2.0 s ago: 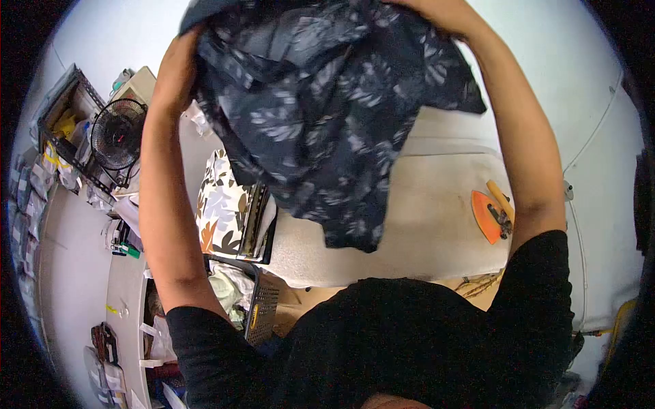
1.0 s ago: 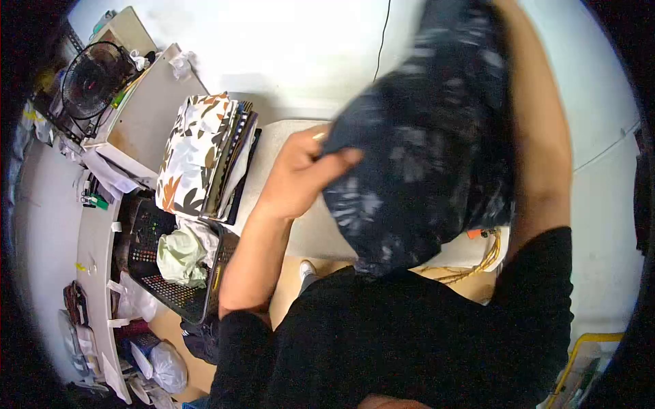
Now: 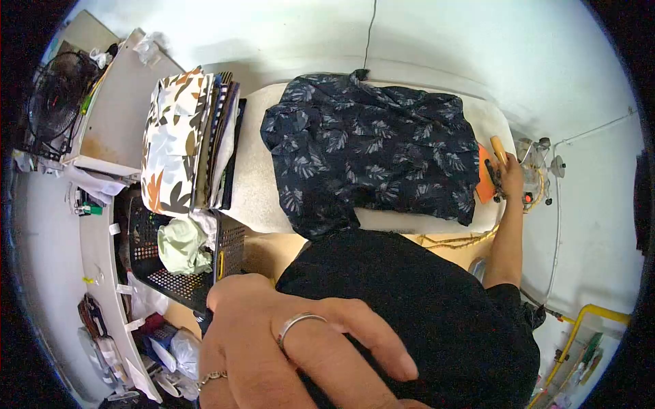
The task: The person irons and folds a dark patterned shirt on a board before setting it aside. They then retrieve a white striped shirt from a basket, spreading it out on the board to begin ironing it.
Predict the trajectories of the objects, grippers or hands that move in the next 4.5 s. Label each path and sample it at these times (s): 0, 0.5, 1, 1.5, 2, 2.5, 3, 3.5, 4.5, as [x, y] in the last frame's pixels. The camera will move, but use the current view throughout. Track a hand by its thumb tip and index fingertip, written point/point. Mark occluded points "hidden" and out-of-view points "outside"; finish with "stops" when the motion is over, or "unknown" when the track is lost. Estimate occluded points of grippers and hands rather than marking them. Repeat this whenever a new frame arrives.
dark leaf-patterned shirt: [368, 151] [368, 151] [371, 152] [370, 152] [374, 149] [386, 88] [373, 140] [362, 48] [361, 146]
left hand: outside [271, 173]/[264, 176] [286, 200]/[281, 202] [277, 192]/[273, 201] [291, 197]/[292, 194] [230, 107]/[238, 97] [228, 54]/[231, 52] [183, 46]/[178, 49] [329, 207]/[317, 194]
right hand: [501, 159]/[505, 150] [510, 159]/[519, 150] [463, 215]/[474, 211] [462, 217]/[471, 219] [478, 209]/[476, 208] [523, 176]/[529, 154] [539, 112]/[538, 100] [537, 119]/[534, 110] [510, 161]/[517, 153]

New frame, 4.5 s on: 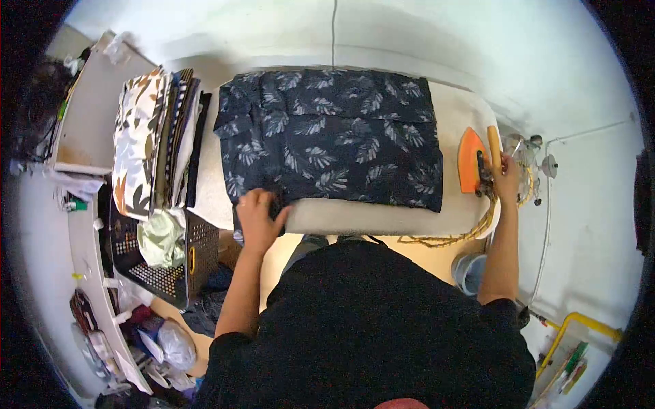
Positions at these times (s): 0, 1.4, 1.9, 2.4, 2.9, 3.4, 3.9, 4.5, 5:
dark leaf-patterned shirt: [330, 139] [323, 139] [306, 140] [296, 128] [277, 132] [283, 127] [311, 125] [313, 139] [326, 137]
orange steam iron: [478, 161] [444, 172] [347, 142] [281, 150] [247, 174] [243, 170] [236, 151] [398, 143] [432, 159]
left hand: [285, 207]/[272, 194] [220, 165]/[218, 168] [216, 168]/[218, 174] [217, 169]/[220, 175] [210, 173]/[212, 176] [206, 125]/[208, 125] [211, 120]/[215, 121] [219, 130]/[216, 126] [240, 153]/[236, 140]
right hand: [494, 160]/[502, 151] [452, 155]/[455, 165] [343, 132]/[355, 124] [269, 145]/[279, 130] [237, 172]/[244, 154] [239, 173]/[240, 156] [225, 147]/[229, 134] [401, 130]/[412, 128] [440, 144]/[450, 147]

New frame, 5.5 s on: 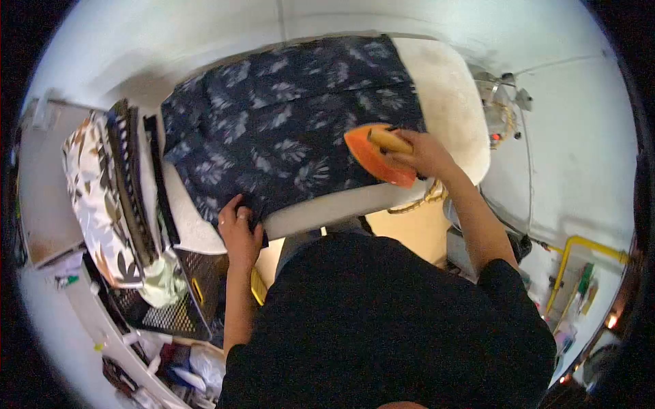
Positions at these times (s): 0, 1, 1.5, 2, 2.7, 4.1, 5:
dark leaf-patterned shirt: [287, 128] [307, 125] [310, 126] [305, 151] [334, 160] [290, 164] [242, 190]
orange steam iron: [382, 152] [465, 129] [470, 128] [470, 128] [470, 128] [465, 124] [196, 164]
left hand: [256, 222]/[247, 211] [203, 210]/[193, 213] [199, 215]/[204, 217] [224, 253]/[226, 255] [271, 221]/[251, 206] [186, 173]/[198, 176] [179, 210]/[176, 199]
right hand: [389, 151]/[393, 136] [473, 118]/[482, 111] [420, 157]/[430, 153] [441, 192]/[450, 186] [397, 172]/[410, 141] [468, 106]/[469, 107] [176, 160]/[187, 137]

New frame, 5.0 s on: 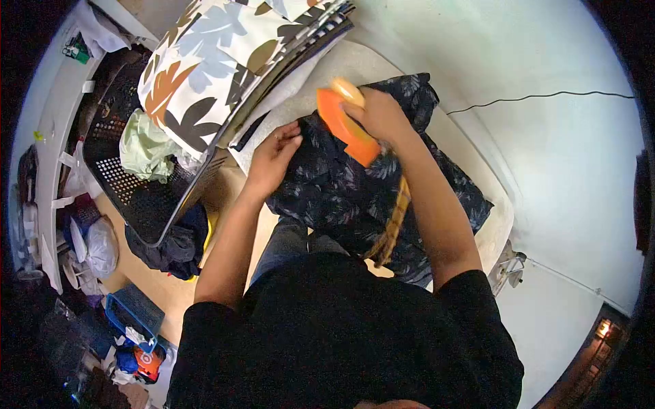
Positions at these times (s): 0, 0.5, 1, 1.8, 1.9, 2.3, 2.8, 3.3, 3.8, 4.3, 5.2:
dark leaf-patterned shirt: [368, 184] [355, 181] [376, 186] [376, 186] [376, 186] [376, 186] [376, 186] [376, 186] [376, 186] [373, 185] [384, 313]
orange steam iron: [348, 123] [367, 158] [310, 139] [317, 186] [351, 191] [470, 236] [464, 203] [443, 181] [490, 253] stops
left hand: [298, 136]/[296, 122] [270, 181]/[272, 172] [256, 190]/[257, 176] [235, 165]/[243, 156] [245, 167]/[251, 159] [302, 154]/[304, 147] [428, 125]/[436, 124] [417, 123]/[426, 118] [246, 178]/[236, 168] [257, 206]/[262, 199] [84, 49]/[93, 22]
right hand: [342, 102]/[359, 96] [378, 147]/[391, 138] [304, 127]/[322, 113] [299, 207]/[311, 188] [336, 206]/[348, 187] [485, 226]/[483, 234] [468, 195]/[472, 191] [443, 172]/[443, 169] [502, 245]/[503, 249] [450, 117]/[456, 113] [503, 292]/[500, 288]

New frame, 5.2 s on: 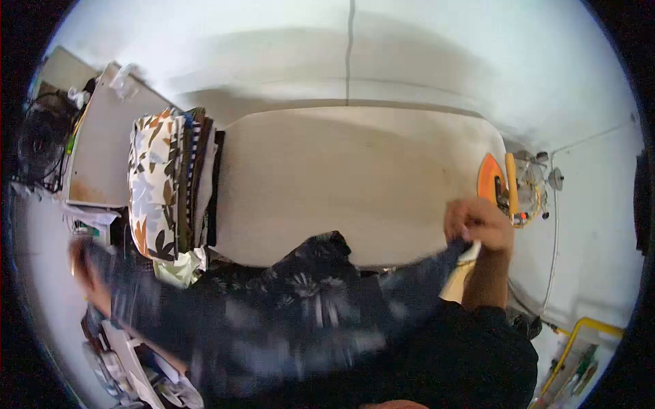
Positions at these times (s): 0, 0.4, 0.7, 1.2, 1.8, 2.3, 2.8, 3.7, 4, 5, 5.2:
dark leaf-patterned shirt: [287, 317] [332, 197] [325, 188] [315, 191] [323, 195] [320, 192] [320, 192] [333, 192] [335, 179] [335, 179] [344, 179]
orange steam iron: [496, 184] [496, 184] [496, 184] [496, 184] [496, 184] [496, 184] [495, 186] [401, 187] [393, 171] [466, 178] [474, 179]
left hand: [88, 244]/[83, 231] [312, 141]/[305, 121] [372, 234]/[372, 219] [335, 234]/[334, 226] [399, 226]/[403, 221] [399, 254]/[410, 237] [416, 206]/[420, 183] [371, 130]/[370, 126] [372, 168]/[369, 155] [325, 219]/[322, 217] [352, 202]/[347, 198]
right hand: [463, 234]/[460, 230] [439, 181]/[441, 173] [405, 172]/[413, 166] [412, 234]/[414, 230] [433, 184]/[435, 183] [395, 192]/[393, 166] [506, 182]/[516, 174] [405, 180]/[413, 168] [394, 159]/[406, 152] [473, 166]/[486, 154] [432, 180]/[440, 168]

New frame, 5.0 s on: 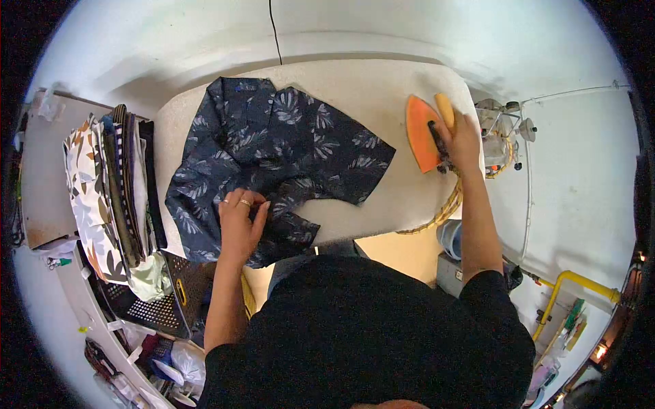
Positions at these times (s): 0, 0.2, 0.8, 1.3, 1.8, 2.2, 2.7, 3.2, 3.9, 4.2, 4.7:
dark leaf-patterned shirt: [264, 166] [264, 161] [264, 246] [72, 214] hidden [248, 152] [244, 160] stops
orange steam iron: [429, 132] [441, 133] [441, 133] [441, 133] [441, 133] [441, 133] [441, 133] [441, 133] [441, 133] [441, 133] [416, 150]
left hand: [265, 202]/[261, 200] [291, 178]/[284, 175] [303, 127]/[307, 116] unknown
right hand: [437, 119]/[452, 105] [387, 137]/[396, 123] [344, 159]/[345, 146] [324, 183]/[299, 125] unknown

